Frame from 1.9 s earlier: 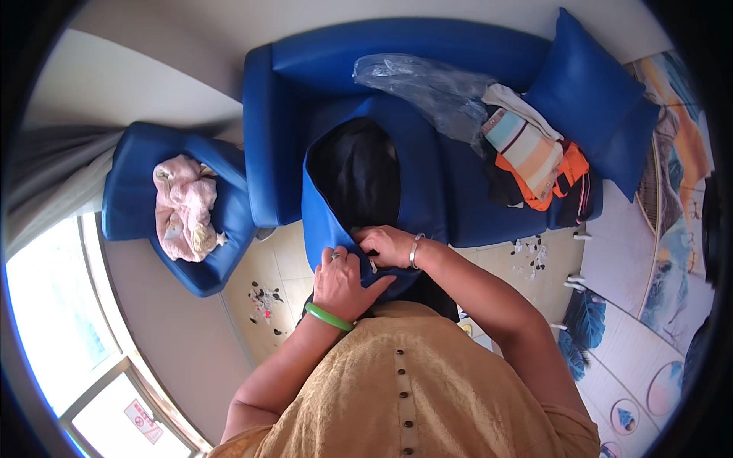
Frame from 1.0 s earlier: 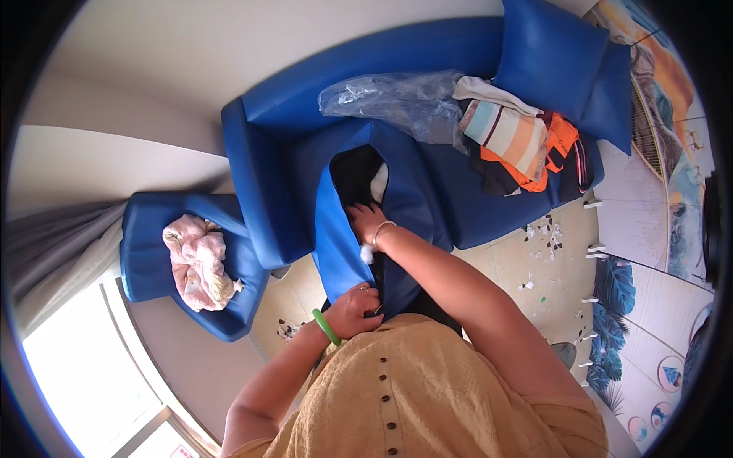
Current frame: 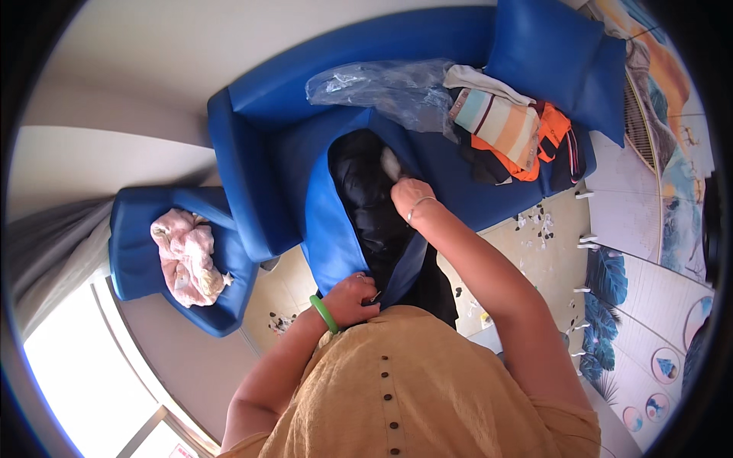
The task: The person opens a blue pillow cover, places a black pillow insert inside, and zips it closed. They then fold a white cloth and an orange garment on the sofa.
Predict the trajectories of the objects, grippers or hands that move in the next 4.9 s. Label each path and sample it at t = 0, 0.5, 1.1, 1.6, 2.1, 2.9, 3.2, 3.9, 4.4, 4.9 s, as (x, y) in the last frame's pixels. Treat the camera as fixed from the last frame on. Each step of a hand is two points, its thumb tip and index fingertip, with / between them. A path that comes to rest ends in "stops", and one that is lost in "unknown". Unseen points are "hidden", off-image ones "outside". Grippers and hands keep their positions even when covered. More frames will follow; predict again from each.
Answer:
black pillow insert: (366, 192) (363, 196) (365, 198) (369, 185) (367, 180) (346, 178) (357, 180) (360, 183) (365, 175) (366, 170)
left hand: (378, 306)/(363, 303) (369, 303)/(357, 300) (367, 306)/(358, 305) (376, 295)/(360, 290) (373, 276)/(359, 279) (370, 279)/(363, 275) (369, 276)/(362, 272) (368, 279)/(363, 273) (373, 288)/(357, 286) (381, 252)/(355, 254)
right hand: (405, 198)/(402, 196) (372, 298)/(373, 284) (381, 302)/(384, 298) (376, 260)/(378, 259) (388, 248)/(383, 221) (375, 299)/(373, 264) (386, 268)/(384, 256) (376, 274)/(374, 269) (375, 235)/(376, 233) (379, 229)/(381, 230)

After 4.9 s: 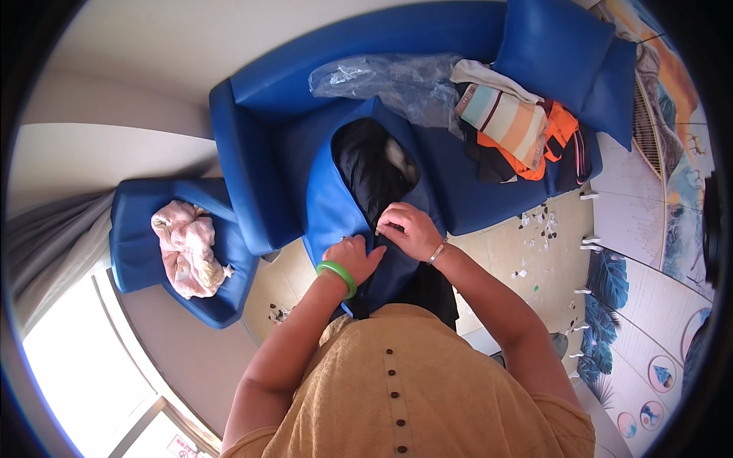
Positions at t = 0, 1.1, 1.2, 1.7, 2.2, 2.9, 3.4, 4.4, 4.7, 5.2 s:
blue zippered pillow cover: (366, 206) (364, 206) (365, 206) (367, 204) (366, 204) (369, 202) (368, 199) (369, 193) stops
black pillow insert: (371, 166) (359, 159) (360, 158) (365, 156) (364, 162) (370, 171) (364, 173) (378, 127) (390, 119) (384, 118)
left hand: (384, 250)/(358, 251) (383, 235)/(352, 239) (388, 234)/(360, 236) (390, 258)/(376, 260) (381, 247)/(370, 246) (378, 250)/(369, 246) (379, 252)/(367, 248) (386, 192)/(366, 200) (393, 203)/(379, 211) (390, 205)/(376, 213)
right hand: (383, 227)/(385, 228) (370, 208)/(365, 206) (373, 206)/(366, 204) (371, 210)/(357, 187) (387, 202)/(379, 184) (382, 247)/(388, 243) (384, 247)/(388, 244) (391, 168)/(389, 168) (400, 142)/(397, 143) (396, 141)/(392, 140)

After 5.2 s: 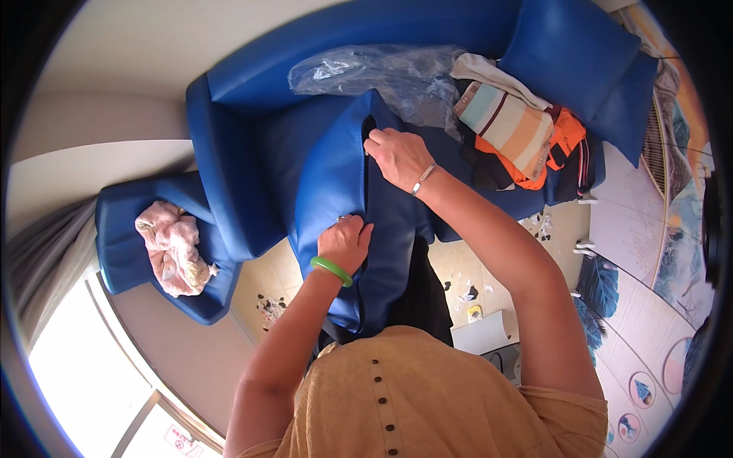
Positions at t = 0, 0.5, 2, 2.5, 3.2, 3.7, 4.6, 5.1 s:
blue zippered pillow cover: (355, 204) (358, 206) (274, 171) stops
clear plastic bag: (381, 77) (381, 77) (381, 77) (446, 170) (444, 177) (364, 117) (306, 58) (306, 58)
striped towel: (505, 125) (505, 125) (505, 125) (505, 125) (505, 125) (505, 125) (509, 127) (492, 139)
left hand: (371, 225)/(356, 232) (372, 228)/(359, 237) (344, 80)/(343, 50) (453, 234)/(455, 237) (356, 201)/(347, 208) (258, 170)/(264, 164) (435, 100)/(445, 80) (462, 133)/(457, 115)
right hand: (381, 152)/(376, 151) (380, 164)/(380, 164) (412, 209)/(413, 208) (472, 181)/(456, 186) (565, 242)/(560, 233) (461, 221)/(452, 201) (531, 138)/(549, 128) (528, 180)/(532, 167)

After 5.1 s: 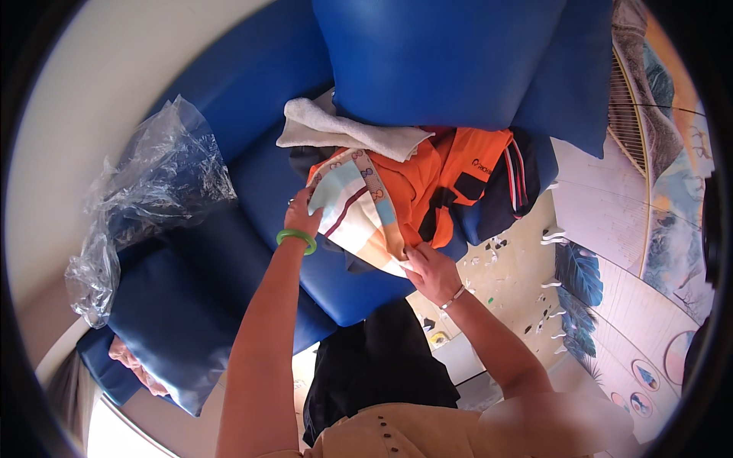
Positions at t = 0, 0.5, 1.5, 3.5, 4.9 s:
striped towel: (359, 210) (357, 222) hidden outside (388, 377)
left hand: (323, 211)/(311, 188) (324, 250)/(320, 233) (152, 412)/(161, 447) outside (186, 320)/(208, 315)
right hand: (408, 264)/(410, 244) (400, 233)/(388, 207) (665, 281)/(686, 264) (510, 367)/(468, 331) (545, 288)/(544, 269)

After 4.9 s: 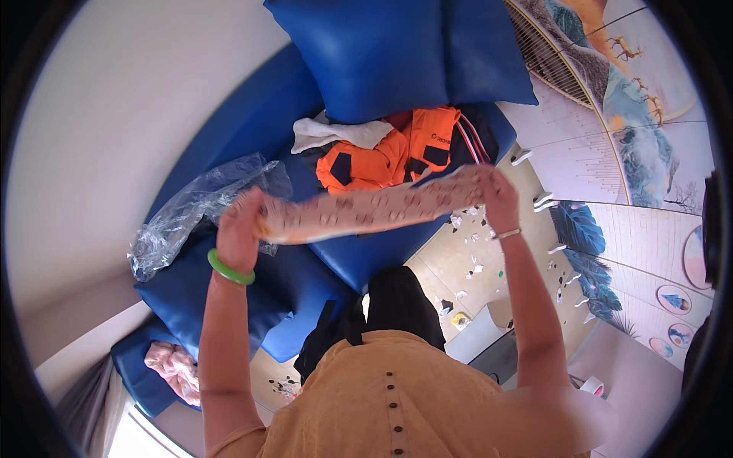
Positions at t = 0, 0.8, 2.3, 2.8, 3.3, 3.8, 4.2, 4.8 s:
striped towel: (369, 208) (367, 188) (356, 258) (343, 244) (344, 235) (355, 262) stops
white cloth: (338, 134) (338, 134) (338, 134) (338, 134) (338, 134) (333, 130) (344, 211) (379, 253)
left hand: (252, 203)/(266, 199) (312, 252)/(313, 257) (318, 321)/(318, 326) (295, 274)/(298, 274) (334, 264)/(332, 259) (348, 190)/(348, 189) (321, 179)/(339, 174) (359, 261)/(369, 239)
right hand: (483, 178)/(479, 168) (449, 225)/(450, 224) (441, 275)/(442, 277) (428, 232)/(430, 235) (408, 219)/(421, 204) (371, 142)/(369, 132) (356, 263)/(347, 257) (402, 275)/(424, 223)

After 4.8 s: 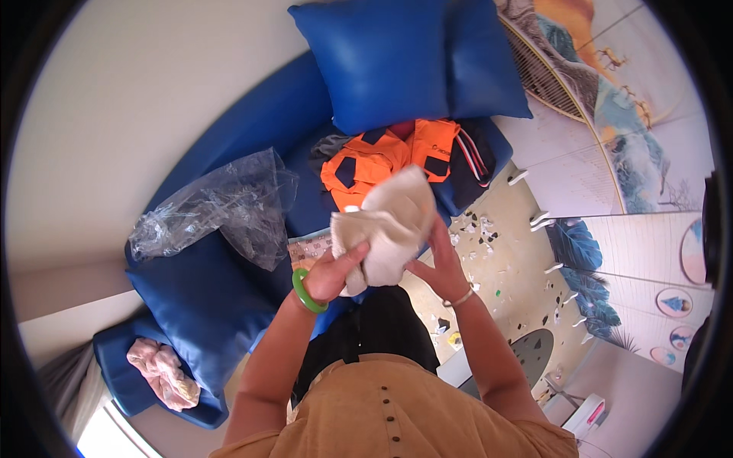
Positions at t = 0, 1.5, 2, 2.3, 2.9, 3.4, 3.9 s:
white cloth: (384, 229) (375, 354) (386, 347) (392, 348) (367, 357) (336, 369) (319, 334)
left hand: (362, 242)/(372, 224) (357, 361)/(369, 341) (354, 317)/(365, 302) (375, 337)/(392, 328) (371, 390)/(377, 383) (308, 413)/(324, 398) (281, 368)/(287, 355)
right hand: (405, 263)/(426, 210) (420, 342)/(420, 336) (375, 404)/(368, 401) (411, 354)/(409, 346) (401, 381)/(397, 347) (386, 408)/(353, 363) (377, 333)/(368, 325)

